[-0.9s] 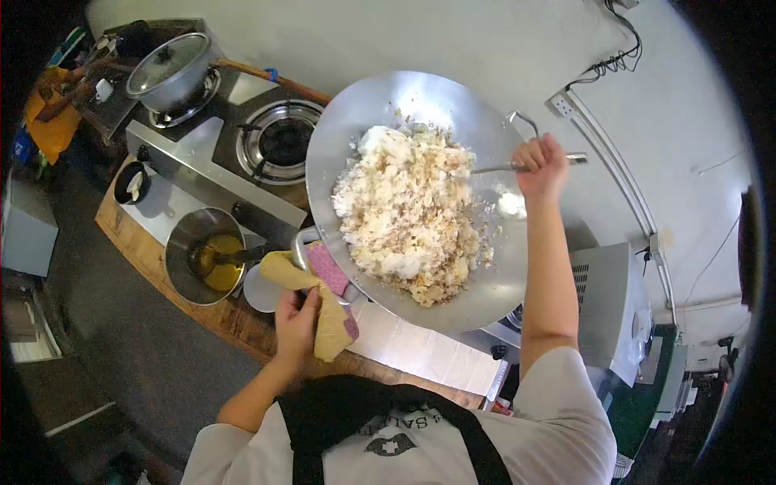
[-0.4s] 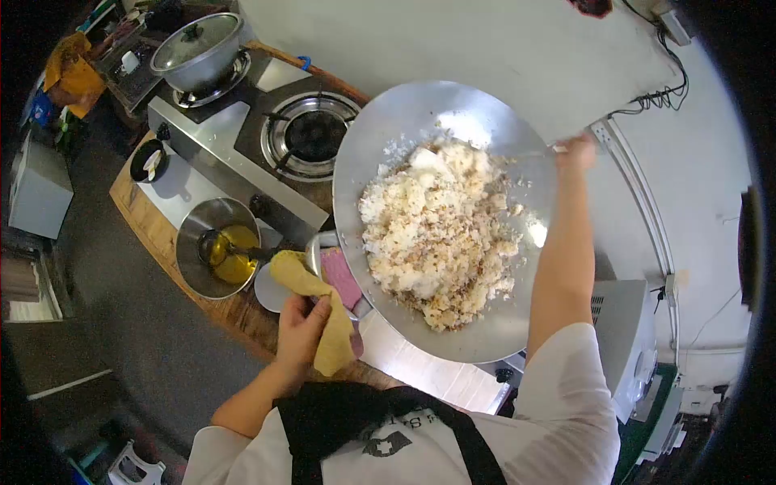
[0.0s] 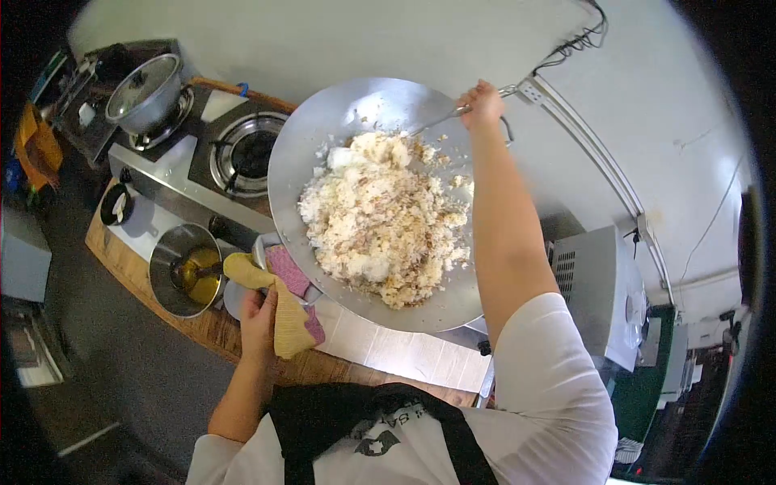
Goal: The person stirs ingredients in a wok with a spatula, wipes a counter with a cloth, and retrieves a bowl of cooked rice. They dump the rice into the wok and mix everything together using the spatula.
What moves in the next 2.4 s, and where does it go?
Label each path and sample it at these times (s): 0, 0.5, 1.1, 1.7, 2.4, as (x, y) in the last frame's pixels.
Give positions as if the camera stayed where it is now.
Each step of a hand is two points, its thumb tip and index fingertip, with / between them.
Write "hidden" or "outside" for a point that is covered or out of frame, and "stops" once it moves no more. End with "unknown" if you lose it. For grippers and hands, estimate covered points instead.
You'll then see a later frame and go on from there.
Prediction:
long metal spatula: (446, 118) (401, 180) (425, 257) (390, 276) (308, 217)
yellow cloth: (280, 297) (280, 295) (284, 292) (290, 291) (298, 292)
left hand: (275, 288)/(273, 278) (277, 290)/(275, 282) (280, 289)/(281, 282) (284, 290)/(285, 272) (301, 299)/(297, 276)
right hand: (480, 79)/(482, 90) (430, 218)/(449, 225) (465, 317)/(476, 319) (449, 285)/(450, 300) (309, 213)/(313, 215)

